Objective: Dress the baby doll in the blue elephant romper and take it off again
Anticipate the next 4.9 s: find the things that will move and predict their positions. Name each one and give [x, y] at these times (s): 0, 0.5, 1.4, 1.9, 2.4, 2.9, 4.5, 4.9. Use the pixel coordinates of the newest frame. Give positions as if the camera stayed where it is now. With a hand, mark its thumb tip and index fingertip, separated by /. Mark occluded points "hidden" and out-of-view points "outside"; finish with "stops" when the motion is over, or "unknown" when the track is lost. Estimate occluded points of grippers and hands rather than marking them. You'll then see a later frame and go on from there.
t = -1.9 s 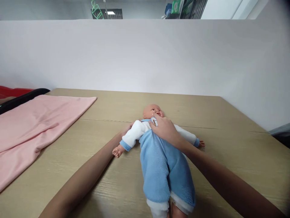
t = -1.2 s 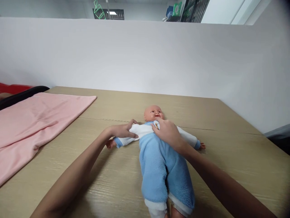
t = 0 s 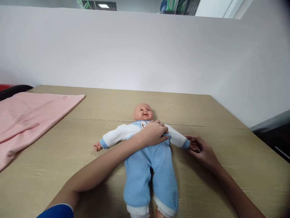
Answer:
left hand: [169, 139]/[165, 136] [172, 140]/[172, 138] [164, 125]/[163, 125] [159, 123]/[160, 122] [154, 124]/[159, 121] [157, 124]/[157, 124] [155, 122]/[158, 120] [155, 121]/[158, 118]
right hand: [184, 147]/[185, 138] [167, 133]/[172, 127] unknown

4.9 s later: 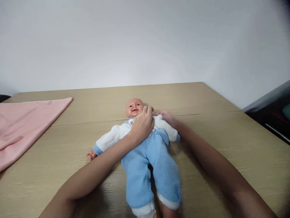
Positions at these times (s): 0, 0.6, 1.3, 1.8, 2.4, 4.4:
baby doll in white top: [146, 144] [146, 145] [144, 146] [141, 143] [146, 141] [113, 134]
blue elephant romper: [149, 155] [149, 154] [146, 155] [141, 152] [147, 151] [115, 151]
left hand: [150, 116]/[153, 113] [153, 121]/[151, 118] [140, 208]/[128, 181] [127, 201]/[120, 177] [153, 167]/[143, 148] [95, 110]/[108, 111]

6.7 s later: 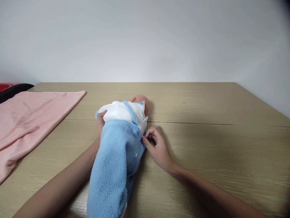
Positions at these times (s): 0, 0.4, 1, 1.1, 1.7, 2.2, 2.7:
baby doll in white top: [122, 136] [128, 141] [141, 151] [144, 152] [157, 157] [160, 155] [161, 151]
blue elephant romper: [116, 159] [123, 165] [139, 179] [143, 179] [157, 177] [160, 171] [161, 165]
right hand: [142, 136]/[146, 138] [155, 146]/[156, 143] [150, 140]/[157, 138] [156, 142]/[159, 134] [182, 141]/[173, 139] [181, 139]/[179, 142] [195, 137]/[185, 131]

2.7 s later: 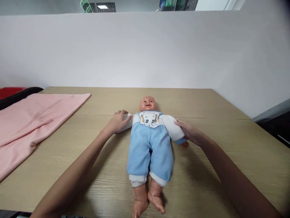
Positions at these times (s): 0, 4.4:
right hand: [172, 122]/[167, 121] outside

